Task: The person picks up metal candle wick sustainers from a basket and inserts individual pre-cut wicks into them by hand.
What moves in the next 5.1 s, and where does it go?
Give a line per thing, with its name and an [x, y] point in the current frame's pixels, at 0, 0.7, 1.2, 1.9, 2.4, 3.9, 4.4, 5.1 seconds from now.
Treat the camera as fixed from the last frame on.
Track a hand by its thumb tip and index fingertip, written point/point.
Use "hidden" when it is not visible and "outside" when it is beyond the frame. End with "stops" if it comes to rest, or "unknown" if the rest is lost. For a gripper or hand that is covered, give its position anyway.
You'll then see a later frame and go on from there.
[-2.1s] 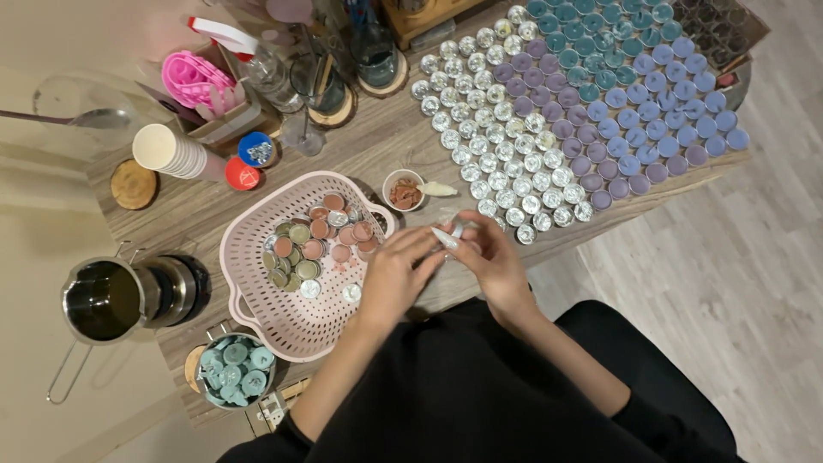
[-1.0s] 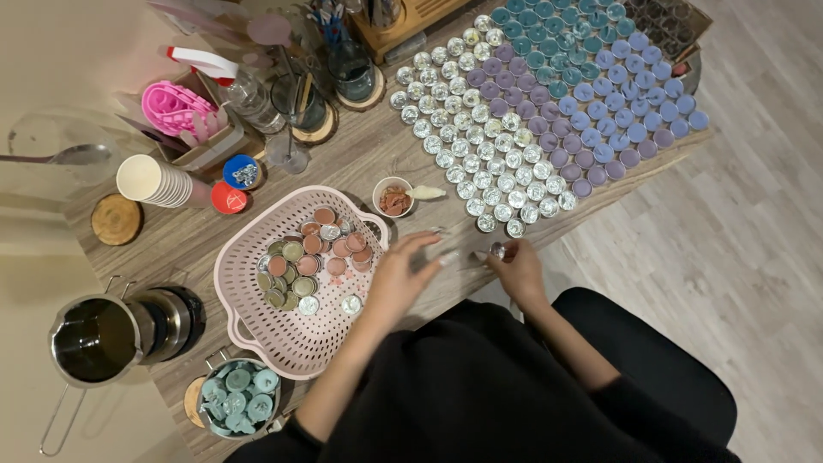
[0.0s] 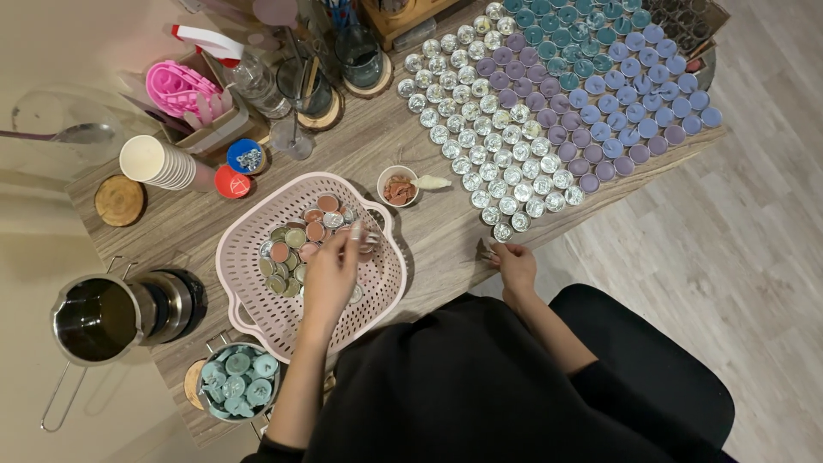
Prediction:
empty aluminium tealight cup: [494, 255] [500, 233] hidden hidden hidden hidden hidden hidden
cream-handled metal scraping tool: [427, 183] [427, 183] [419, 179] [422, 194] [422, 196] [412, 211] [406, 215] [398, 209]
tealight cup with pink wax remnants: hidden hidden hidden [324, 238] [340, 216] [375, 194] stops
left hand: [356, 233]/[361, 242] [334, 273]/[310, 255] [355, 240]/[333, 221] [313, 242]/[318, 233] [317, 214]/[340, 198] [358, 193]/[376, 189] [375, 192]/[386, 183] [367, 186]/[383, 181]
right hand: [493, 243]/[500, 246] [480, 233]/[495, 224] [417, 193]/[423, 166] [428, 200]/[426, 188] [429, 208]/[436, 196] [413, 221]/[412, 210] [409, 218]/[410, 212] [406, 207]/[405, 220]

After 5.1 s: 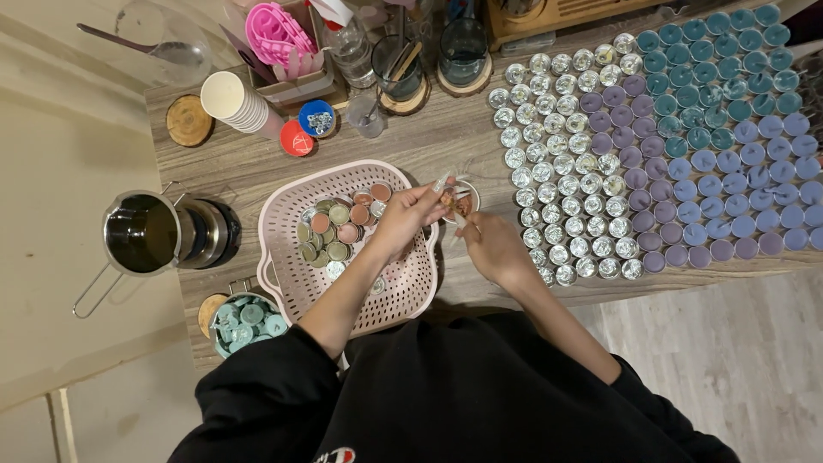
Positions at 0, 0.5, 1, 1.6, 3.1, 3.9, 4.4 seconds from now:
cream-handled metal scraping tool: [459, 220] [472, 215] [480, 214] [488, 206] [498, 208] [481, 189] [462, 177]
tealight cup with pink wax remnants: [446, 198] [447, 197] [462, 193] [458, 193] [469, 195] [440, 191] [438, 195]
left hand: [437, 188]/[453, 186] [444, 184]/[458, 179] [463, 177]/[461, 186] [460, 168]/[451, 174] [465, 210]/[471, 180] [425, 186]/[451, 180] [420, 189]/[452, 188]
right hand: [470, 225]/[463, 235] [472, 214]/[465, 228] [488, 220]/[481, 225] [501, 217]/[498, 215] [515, 222]/[512, 218] [498, 204]/[495, 190] [480, 198]/[476, 182]

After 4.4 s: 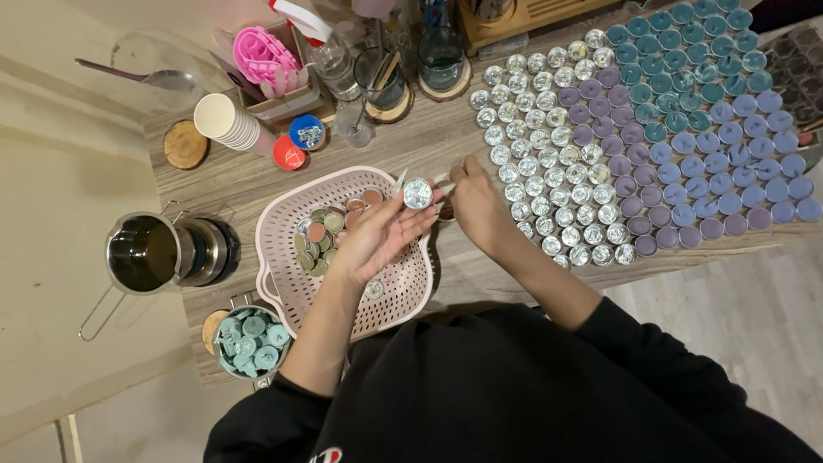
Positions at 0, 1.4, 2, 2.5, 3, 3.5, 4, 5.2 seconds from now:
cream-handled metal scraping tool: [445, 177] [462, 190] stops
tealight cup with pink wax remnants: [417, 194] [479, 260] [450, 216] [451, 187] [439, 126] [452, 108] [461, 96] [461, 96]
left hand: [397, 189]/[430, 187] [471, 251]/[472, 257] [437, 203]/[445, 202] [435, 173]/[432, 183] [426, 114]/[430, 121] [444, 100]/[430, 103] [442, 98]/[438, 97] [446, 90]/[437, 96]
right hand: [461, 196]/[457, 181] [476, 282]/[487, 245] [449, 243]/[450, 198] [455, 205]/[456, 169] [477, 156]/[490, 113] [516, 144]/[522, 139] [510, 130]/[513, 125] [519, 143]/[520, 137]

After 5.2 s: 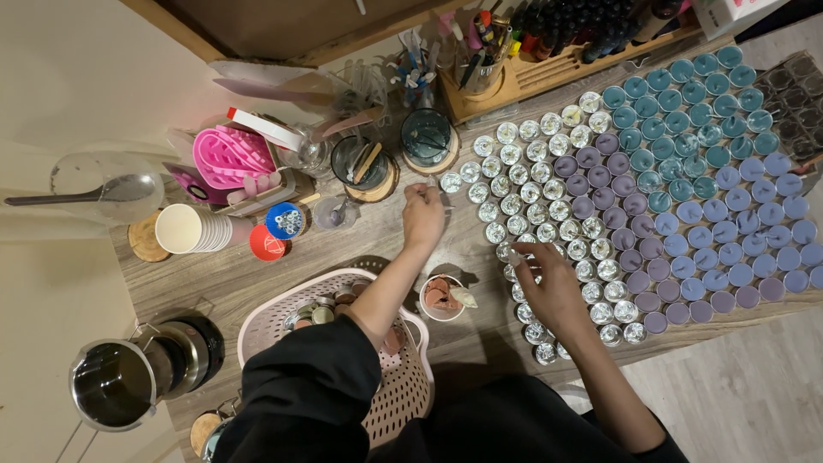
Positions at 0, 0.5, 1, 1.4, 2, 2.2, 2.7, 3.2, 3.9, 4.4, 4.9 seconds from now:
cream-handled metal scraping tool: [459, 295] [459, 295] [459, 295] [459, 295] [459, 295] [459, 295] [450, 293] [454, 305] [464, 302] [469, 277] [473, 278]
tealight cup with pink wax remnants: hidden hidden hidden hidden hidden hidden [361, 333] [352, 334] [371, 345] [386, 336] [382, 334]
left hand: [431, 186]/[421, 187] [438, 190]/[427, 183] [440, 189]/[430, 183] [441, 186]/[429, 180] [380, 227]/[357, 201] [308, 307]/[288, 291] [368, 337]/[339, 326] [354, 336]/[337, 334] [354, 348]/[372, 340] [377, 337]/[395, 326] [370, 337]/[385, 325]
right hand: [515, 259]/[515, 247] [503, 191]/[481, 172] [496, 191]/[485, 176] [497, 192]/[486, 177] [487, 222]/[488, 202] [461, 294]/[463, 259] [447, 318]/[447, 298] [451, 331]/[452, 313] [461, 324]/[468, 310] [482, 307]/[485, 293] [486, 307]/[487, 293]

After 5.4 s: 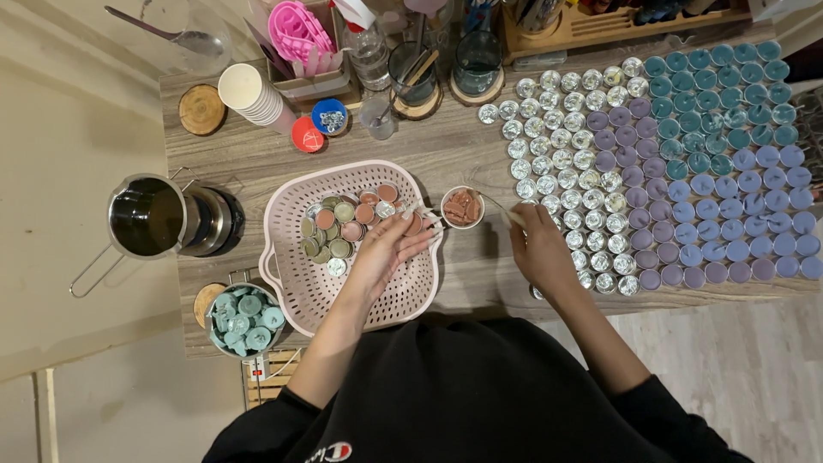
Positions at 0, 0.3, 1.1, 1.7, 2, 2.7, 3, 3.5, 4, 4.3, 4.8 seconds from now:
cream-handled metal scraping tool: [504, 211] [500, 221] [475, 230] [471, 221] [471, 220] [470, 223] [466, 223] [475, 221] [490, 223] stops
tealight cup with pink wax remnants: [413, 224] [419, 218] [455, 207] [450, 201] [452, 200] [458, 208] [457, 206] [465, 206] stops
left hand: [404, 220]/[416, 218] [397, 207]/[427, 209] [442, 200]/[457, 200] [435, 196]/[455, 194] [439, 195]/[457, 199] [450, 199]/[463, 197] [450, 197]/[464, 193] [465, 196]/[470, 187] [475, 189]/[468, 189] [470, 188]/[464, 185] [468, 183]/[462, 194]
right hand: [512, 228]/[515, 213] [506, 236]/[506, 219] [482, 244]/[482, 244] [481, 233]/[482, 242] [482, 236]/[485, 246] [476, 237]/[482, 247] [476, 235]/[476, 245] [485, 226]/[473, 240] [496, 226]/[490, 229] [498, 230]/[495, 228] [499, 230]/[501, 228]

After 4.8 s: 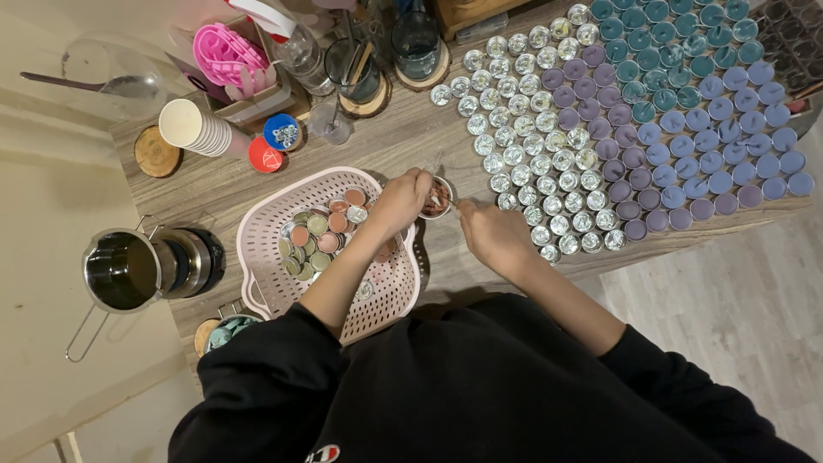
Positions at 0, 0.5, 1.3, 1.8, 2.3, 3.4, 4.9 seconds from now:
cream-handled metal scraping tool: [453, 202] [457, 202] [452, 199] [451, 198] [457, 200] [444, 187] hidden
tealight cup with pink wax remnants: [427, 192] [423, 190] [425, 189] [420, 194] [418, 190] [402, 191] [350, 194]
left hand: [423, 172]/[422, 184] [422, 169]/[413, 192] [426, 161]/[425, 195] [422, 169]/[415, 193] [418, 156]/[412, 198] [394, 168]/[418, 188] [339, 157]/[351, 198]
right hand: [460, 214]/[464, 211] [472, 213]/[470, 209] [465, 212]/[466, 211] [472, 210]/[459, 199] [470, 216]/[471, 203] [449, 195]/[457, 190] [393, 174]/[409, 169]

